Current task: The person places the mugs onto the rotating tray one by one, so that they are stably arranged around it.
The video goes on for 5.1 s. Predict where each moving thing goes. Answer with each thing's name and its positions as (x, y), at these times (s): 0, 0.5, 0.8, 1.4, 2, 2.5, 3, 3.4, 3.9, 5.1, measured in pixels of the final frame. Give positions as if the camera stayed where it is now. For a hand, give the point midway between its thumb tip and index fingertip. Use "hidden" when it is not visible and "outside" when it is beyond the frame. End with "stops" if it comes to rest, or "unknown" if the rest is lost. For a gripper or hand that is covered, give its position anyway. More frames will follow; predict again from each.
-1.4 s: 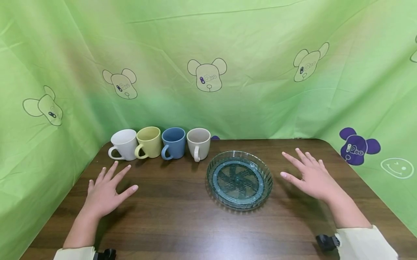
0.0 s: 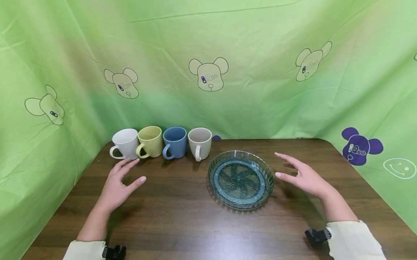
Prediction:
left hand: (153, 169) (161, 167) (166, 166) (176, 164) (189, 163) (198, 160) (204, 158) (207, 157) (210, 155) (201, 155)
right hand: (287, 163) (286, 164) (283, 166) (280, 167) stops

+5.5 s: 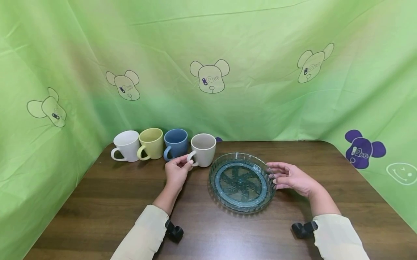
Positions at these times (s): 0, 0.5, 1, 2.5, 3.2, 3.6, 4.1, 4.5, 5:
beige mug: (203, 149) (204, 149) (204, 147) (217, 145) (228, 146) (234, 146) (239, 150) stops
left hand: (203, 159) (202, 157) (202, 155) (211, 152) (220, 151) (225, 149) (230, 150) stops

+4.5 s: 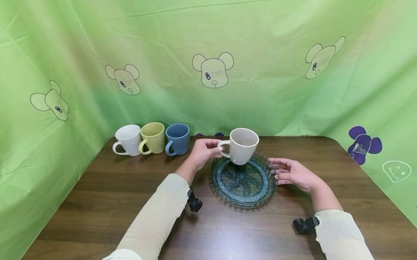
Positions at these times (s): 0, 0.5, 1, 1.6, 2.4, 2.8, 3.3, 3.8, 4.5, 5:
left hand: (234, 146) (234, 146) (234, 145) (232, 143) (230, 144) (230, 145) (230, 147) (226, 151) (220, 157) (209, 159)
right hand: (284, 169) (283, 168) (283, 168) (284, 169) (284, 171) (284, 173) (286, 172) (285, 166) (279, 161) (276, 160)

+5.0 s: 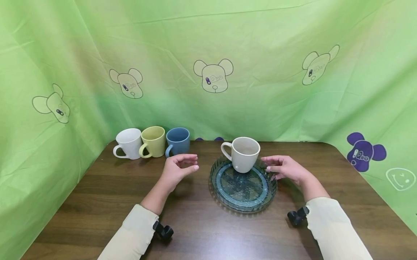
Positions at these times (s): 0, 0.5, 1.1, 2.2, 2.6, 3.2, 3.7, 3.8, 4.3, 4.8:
beige mug: (245, 155) (246, 155) (248, 155) (251, 156) (253, 157) stops
left hand: (208, 161) (197, 158) (186, 155) (178, 152) (179, 151) (182, 153) (180, 153) stops
right hand: (275, 164) (276, 166) (278, 168) (281, 172) (282, 173) (283, 177) stops

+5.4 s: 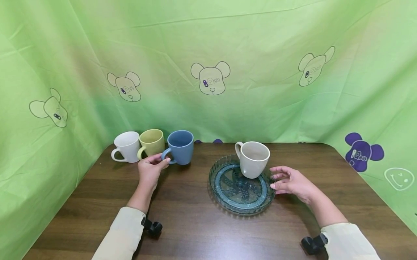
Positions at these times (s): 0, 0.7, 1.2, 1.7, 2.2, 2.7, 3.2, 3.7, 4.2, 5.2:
blue mug: (180, 147) (186, 148) (191, 149) (196, 149) (205, 150) (213, 152) (223, 154) (225, 157) stops
left hand: (178, 157) (182, 158) (187, 158) (191, 158) (198, 160) (207, 162) (217, 164) (221, 168) stops

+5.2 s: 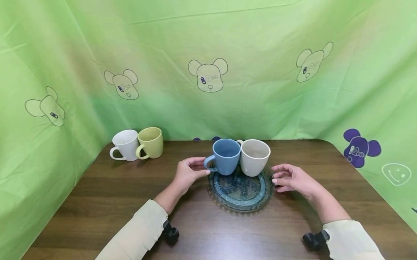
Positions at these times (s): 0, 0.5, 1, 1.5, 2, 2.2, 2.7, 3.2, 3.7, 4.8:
beige mug: (254, 157) (254, 157) (254, 157) (254, 157) (255, 158) (256, 159) (257, 160) (259, 161) (260, 162) (261, 164)
left hand: (219, 165) (214, 167) (207, 170) (199, 174) (189, 173) (189, 173) (176, 167) (163, 166) (154, 164) (146, 162)
right hand: (283, 175) (285, 172) (282, 169) (282, 166) (278, 169) (279, 170) (280, 172) (281, 174) (281, 176) (283, 180)

